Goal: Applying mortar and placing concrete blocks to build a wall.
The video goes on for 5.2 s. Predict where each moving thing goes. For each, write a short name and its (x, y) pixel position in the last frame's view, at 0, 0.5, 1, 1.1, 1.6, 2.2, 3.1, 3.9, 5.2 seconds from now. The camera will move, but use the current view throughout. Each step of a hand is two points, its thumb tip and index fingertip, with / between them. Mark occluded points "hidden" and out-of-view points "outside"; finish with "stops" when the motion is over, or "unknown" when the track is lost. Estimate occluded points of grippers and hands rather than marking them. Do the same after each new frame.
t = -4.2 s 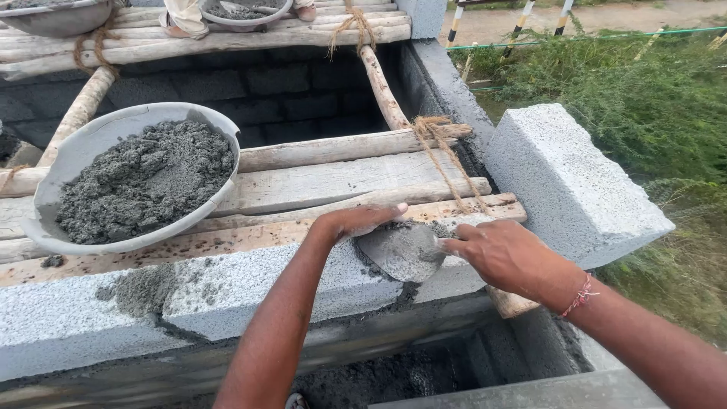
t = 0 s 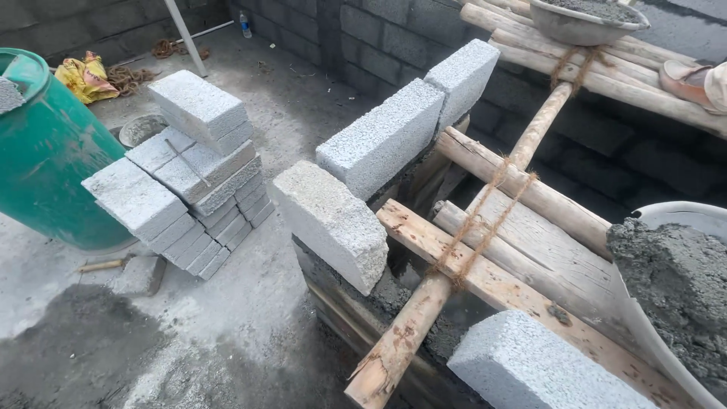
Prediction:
steel trowel with blue handle: hidden (543, 273) (503, 231) (503, 229) (368, 168) (318, 127) (314, 153) (311, 147) (367, 226)

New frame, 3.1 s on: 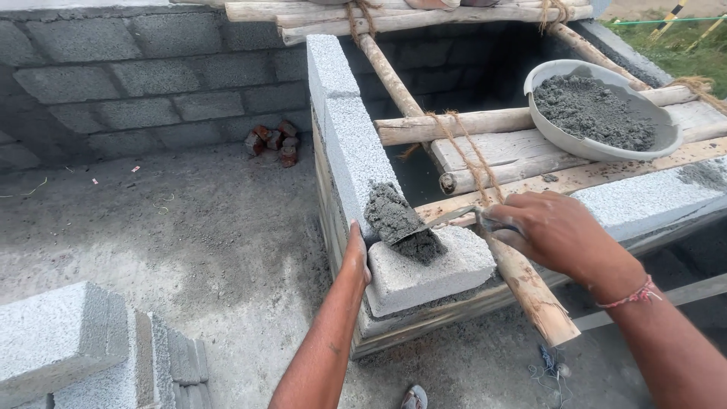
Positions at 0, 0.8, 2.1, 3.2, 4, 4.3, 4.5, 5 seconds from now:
steel trowel with blue handle: (437, 224) (407, 225) (515, 231) (471, 354) (403, 255) (391, 240) (376, 231) (376, 223)
left hand: (353, 222)/(377, 229) (344, 223)/(362, 234) (357, 233)/(379, 242) (458, 207)/(438, 220) (446, 232)/(445, 249) (441, 233)/(446, 254) (437, 235)/(440, 255) (439, 230)/(437, 246)
right hand: (496, 239)/(487, 214) (454, 227)/(450, 211) (547, 276)/(557, 254) (472, 395)/(495, 387) (360, 313)/(393, 291) (353, 290)/(376, 275) (346, 274)/(364, 264) (354, 270)/(366, 264)

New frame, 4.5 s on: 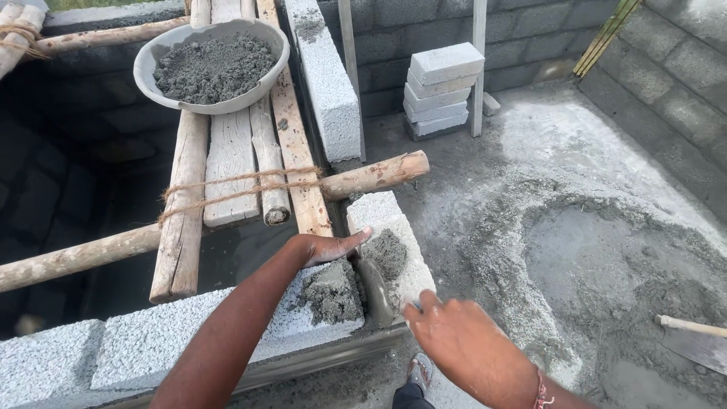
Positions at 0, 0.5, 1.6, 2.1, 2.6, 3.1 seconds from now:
steel trowel with blue handle: (381, 295) (363, 296) (426, 274) (460, 246) (408, 268) (403, 270)
left hand: (367, 230)/(362, 234) (372, 226)/(358, 234) (377, 233)/(369, 231) (392, 270)/(355, 249) (415, 286)/(370, 241) (404, 352)/(391, 332)
right hand: (441, 333)/(423, 312) (431, 324)/(415, 310) (488, 326)/(480, 293) (488, 268)/(495, 266) (427, 290)/(431, 281) (443, 329)/(449, 292)

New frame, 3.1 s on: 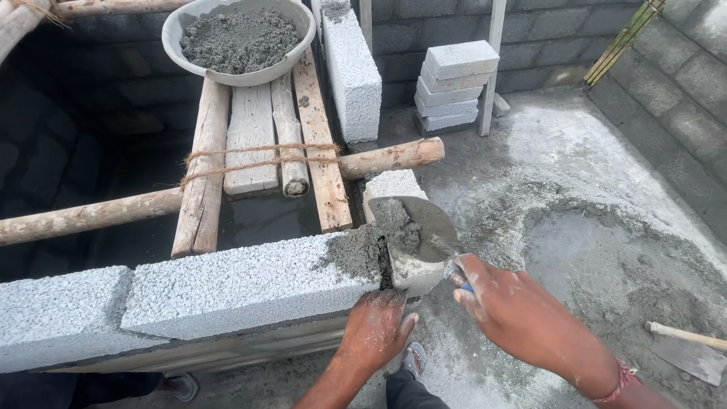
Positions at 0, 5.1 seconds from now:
steel trowel with blue handle: (426, 236) (247, 29)
right hand: (462, 291)/(469, 259) (261, 34)/(256, 23)

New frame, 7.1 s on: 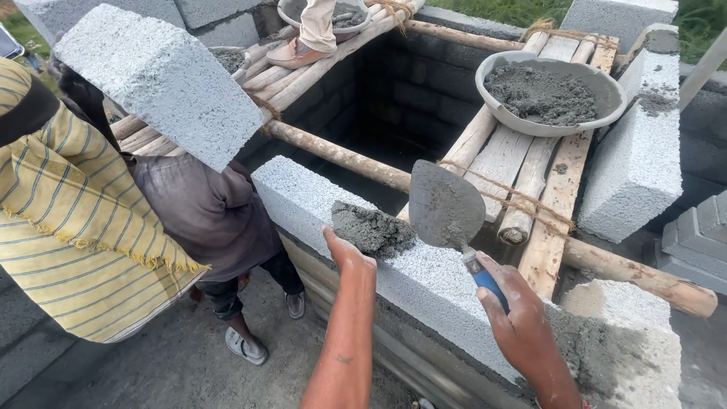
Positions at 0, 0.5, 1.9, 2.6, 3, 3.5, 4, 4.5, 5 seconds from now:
steel trowel with blue handle: (450, 216) (460, 275) (465, 306) (409, 231) (363, 245) (357, 230) (367, 254) (366, 247) (377, 244)
left hand: (325, 227)/(344, 224) (336, 221)/(328, 238) (373, 197)/(371, 196) (332, 256)/(350, 273) (336, 255)/(362, 266) (332, 255)/(358, 265) (328, 252)/(353, 264) (333, 250)/(357, 265) (340, 250)/(362, 263)
right hand: (481, 288)/(484, 254) (502, 345)/(500, 316) (523, 349)/(513, 328) (402, 288)/(416, 265) (356, 292)/(377, 273) (353, 284)/(378, 262) (358, 308)/(378, 287) (360, 296)/(383, 276) (361, 297)/(384, 276)

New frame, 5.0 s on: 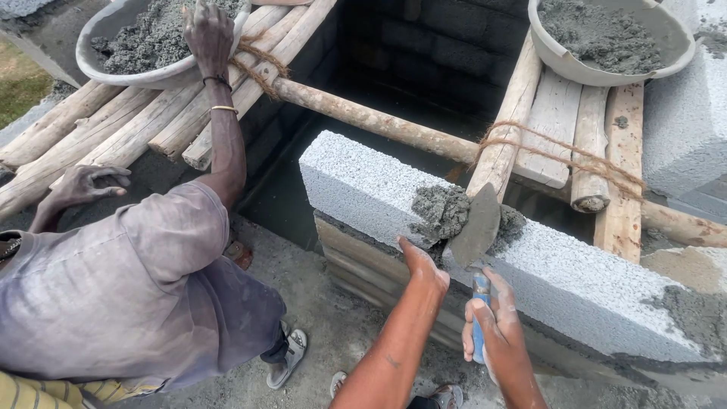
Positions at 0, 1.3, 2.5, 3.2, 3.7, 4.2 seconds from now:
steel trowel with blue handle: (477, 239) (573, 261) (493, 236) (499, 311) hidden hidden
left hand: (398, 237)/(416, 246) (416, 262)/(421, 241) (504, 187)/(489, 205) (474, 223)/(464, 229) (462, 240)/(462, 245) (487, 217)/(475, 222)
right hand: (478, 304)/(486, 273) (599, 334)/(599, 301) (498, 294)/(504, 271) (507, 378)/(513, 355) unknown

